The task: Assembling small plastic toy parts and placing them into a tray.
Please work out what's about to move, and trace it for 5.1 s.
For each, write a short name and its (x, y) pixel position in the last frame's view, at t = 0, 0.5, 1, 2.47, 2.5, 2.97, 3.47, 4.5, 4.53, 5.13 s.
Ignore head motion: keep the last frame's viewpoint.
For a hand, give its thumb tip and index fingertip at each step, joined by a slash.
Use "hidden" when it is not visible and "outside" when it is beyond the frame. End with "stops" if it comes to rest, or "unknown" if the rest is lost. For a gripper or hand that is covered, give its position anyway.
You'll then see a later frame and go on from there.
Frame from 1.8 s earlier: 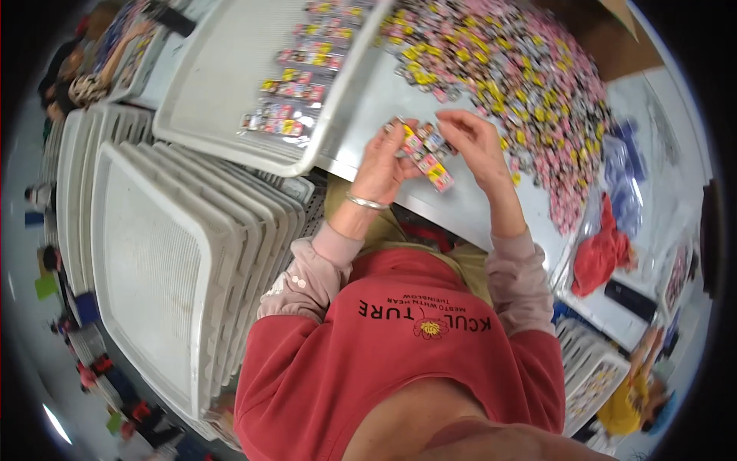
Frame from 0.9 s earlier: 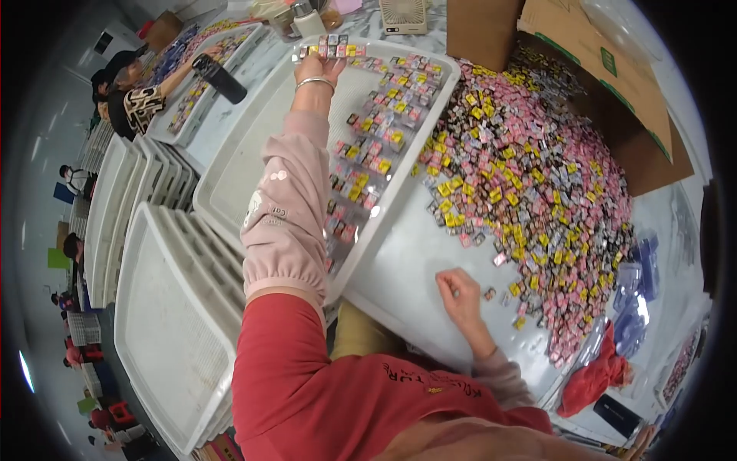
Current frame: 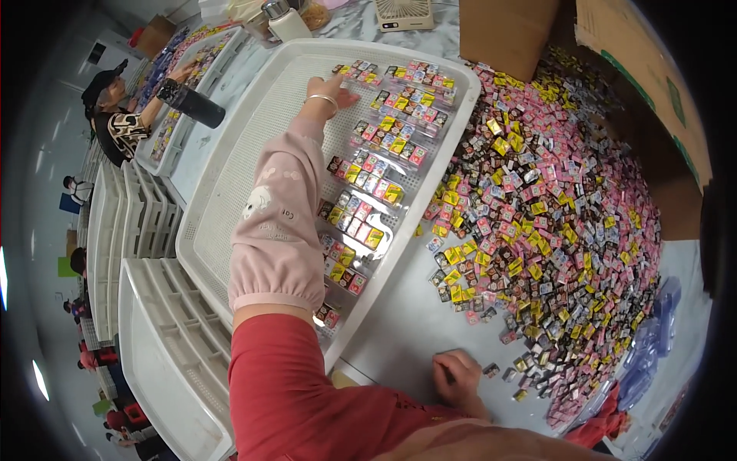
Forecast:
clear plastic blister tray: hidden hidden hidden hidden hidden (446, 375) (466, 358) (466, 358) (466, 358) (456, 350)
small brown toy piece: (491, 370) (491, 370) (491, 370) (491, 370) (491, 370) (491, 370) (493, 353) (489, 367) (489, 364) (458, 345)
left hand: (339, 75)/(323, 77) (343, 63)/(333, 52) (496, 331)/(503, 322) (457, 369)/(465, 368) (456, 368)/(463, 367) (430, 357)/(436, 343) (441, 390)/(448, 361) (448, 386)/(452, 375) (446, 385)/(451, 375) (450, 351)/(453, 341)
right hand: (437, 361)/(437, 358) (430, 354)/(432, 352) (603, 365)/(614, 360) (651, 386)/(649, 385) (650, 386)/(650, 383) (451, 396)/(454, 396) (492, 348)/(496, 337) (483, 371)/(495, 355) (482, 367)/(495, 352) (458, 342)/(460, 338)

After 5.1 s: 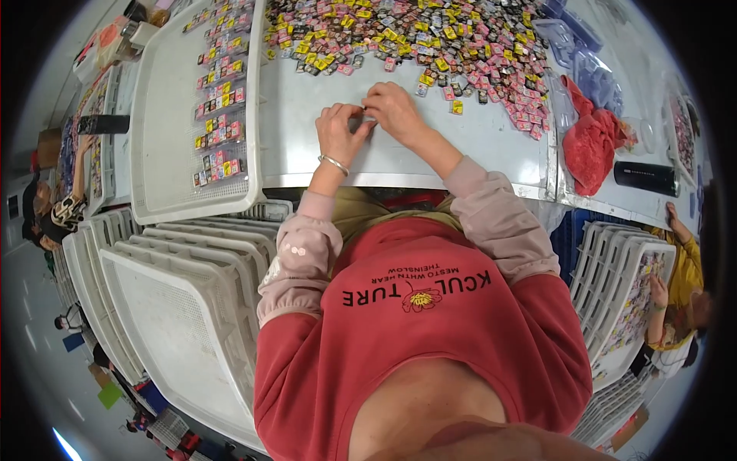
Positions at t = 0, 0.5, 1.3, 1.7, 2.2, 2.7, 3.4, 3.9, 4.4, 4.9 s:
clear plastic blister tray: (368, 118) (369, 120) (373, 125) (402, 125) (402, 125) (402, 125) (397, 125) (388, 130) (388, 130) (397, 127)
small brown toy piece: (367, 113) hidden hidden (371, 129) stops
small pale blue toy piece: (420, 90) (420, 90) (420, 90) (420, 90) (420, 90) (420, 90) (422, 91) (383, 126) (377, 128) (381, 136)
stack of bluish blister trays: (556, 41) (556, 41) (556, 41) (556, 41) (545, 32) (568, 106) stops
left hand: (368, 125)/(360, 113) (369, 128)/(359, 123) (383, 139)/(362, 95) (382, 147)/(358, 107) (381, 151)/(353, 111) (389, 151)/(351, 110) (371, 149)/(377, 126) (370, 148)/(372, 129) (366, 147)/(368, 131) (369, 149)/(361, 127)
right hand: (367, 113)/(365, 107) (371, 109)/(370, 106) (372, 128)/(370, 123) (459, 53)/(462, 44) (549, 40)/(568, 45) (586, 101)/(587, 88) (419, 96)/(418, 84) (388, 127)/(381, 115) (376, 142)/(371, 131) (447, 92)/(448, 79)

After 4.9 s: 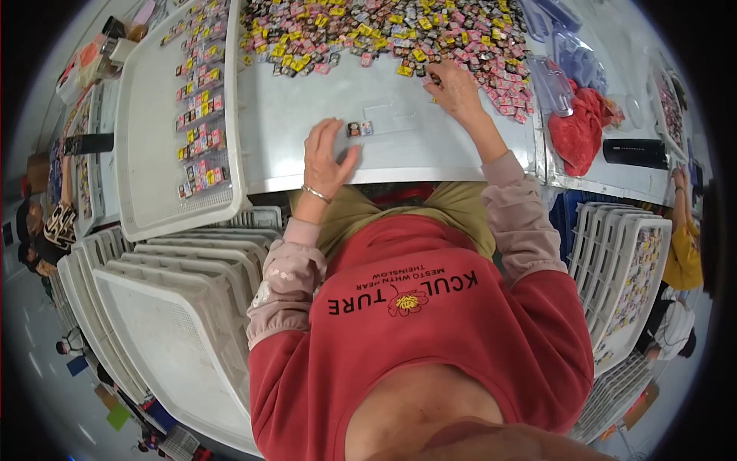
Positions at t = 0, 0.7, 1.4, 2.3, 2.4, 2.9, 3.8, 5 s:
clear plastic blister tray: (380, 121) (381, 124) (373, 124) (373, 128) (374, 127) (376, 127) (370, 134) (370, 129)
small pink toy piece: (421, 86) (409, 89) (379, 113) (372, 130) (372, 130) (372, 130) hidden (368, 130)
small yellow toy piece: (441, 97) (441, 97) (441, 97) (441, 97) (441, 97) (433, 98) (376, 135) (379, 129)
left hand: (353, 145)/(343, 123) (365, 149)/(368, 131) (363, 148)/(364, 129) (363, 149)/(366, 132) (362, 149)/(366, 132) (361, 145)/(348, 119) (369, 146)/(370, 130) (344, 143)/(329, 112)
right hand: (429, 82)/(429, 70) (411, 96)/(416, 84) (380, 120)/(381, 108) (377, 123)/(380, 123) (386, 118)/(388, 116) (431, 105)/(430, 91) (379, 130)/(375, 128) (393, 152)/(387, 133)

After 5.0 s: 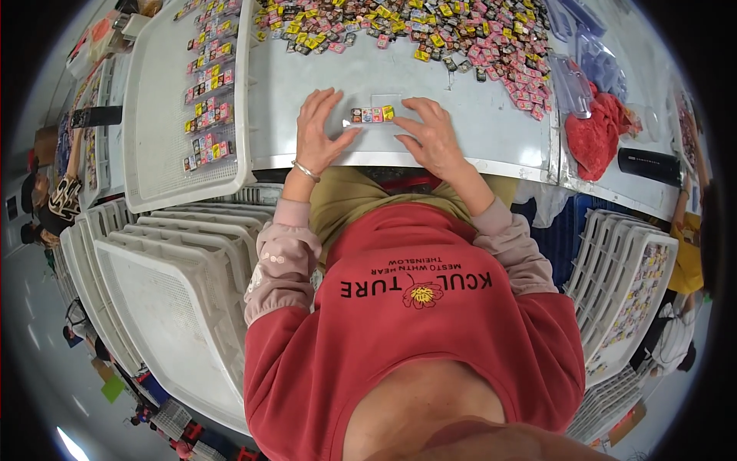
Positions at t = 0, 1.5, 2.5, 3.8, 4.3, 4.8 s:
left hand: (352, 126)/(338, 94) (369, 122)/(370, 102) (361, 120)/(363, 106) (361, 124)/(364, 112) (367, 124)/(368, 113) (370, 125)/(367, 110)
right hand: (402, 138)/(397, 118) (456, 84)/(460, 64) (437, 70)/(441, 55) (457, 66)/(458, 65) (354, 44)/(343, 37) (389, 52)/(390, 47)

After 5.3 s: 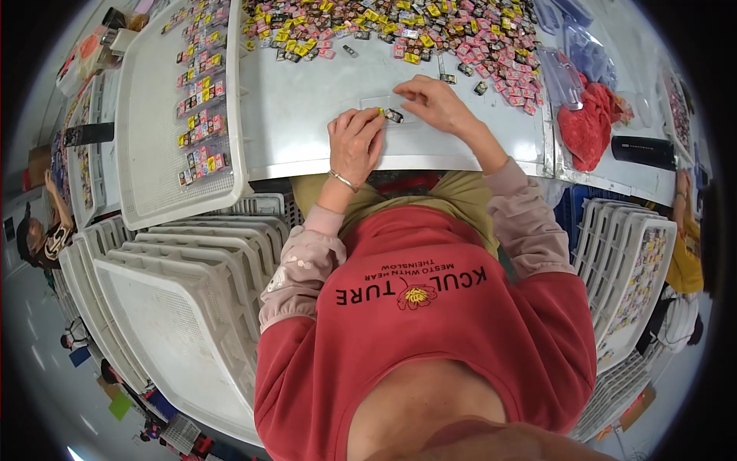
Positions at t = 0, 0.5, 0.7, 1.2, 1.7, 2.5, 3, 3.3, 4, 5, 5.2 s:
right hand: (405, 107)/(395, 93) (396, 118)/(394, 113) (404, 118)/(400, 111) (405, 106)/(401, 101) (398, 105)/(396, 102) (424, 95)/(418, 89) (389, 112)/(386, 112) (399, 110)/(388, 105) (387, 122)/(383, 113) (350, 56)/(334, 45) (366, 60)/(352, 48)

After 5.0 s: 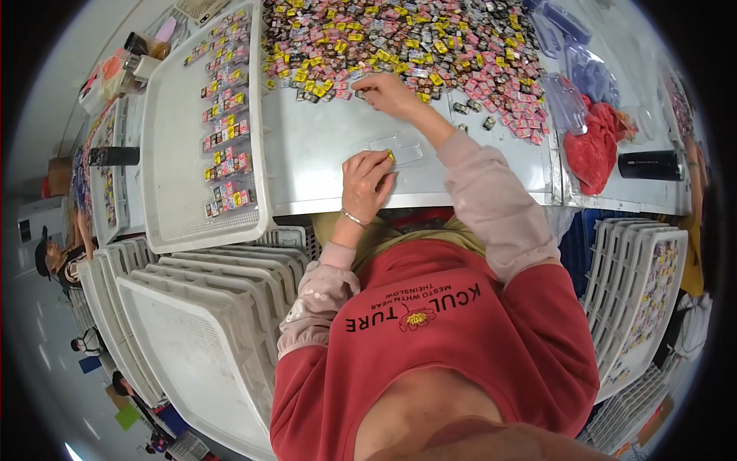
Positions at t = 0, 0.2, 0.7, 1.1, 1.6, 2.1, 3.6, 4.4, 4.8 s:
small black toy piece: (360, 92) (371, 97) (390, 118) (397, 154) (396, 157) (390, 155) (390, 155) hidden hidden
small pink toy piece: hidden hidden hidden (408, 92) (408, 92) (408, 92) hidden (397, 153) (399, 155)
left hand: (390, 176)/(391, 161) (390, 176)/(391, 162) (390, 175)/(390, 159) (391, 175)/(389, 163) (395, 175)/(392, 152) (363, 169)/(358, 153) (390, 174)/(394, 159) stops
right hand: (364, 96)/(348, 85) (379, 101)/(365, 89) (393, 116)/(381, 109) (400, 147)/(399, 144) (413, 167)/(405, 137) (451, 132)/(449, 121) (409, 94)/(406, 84) (402, 158)/(398, 153) (427, 106)/(421, 99)

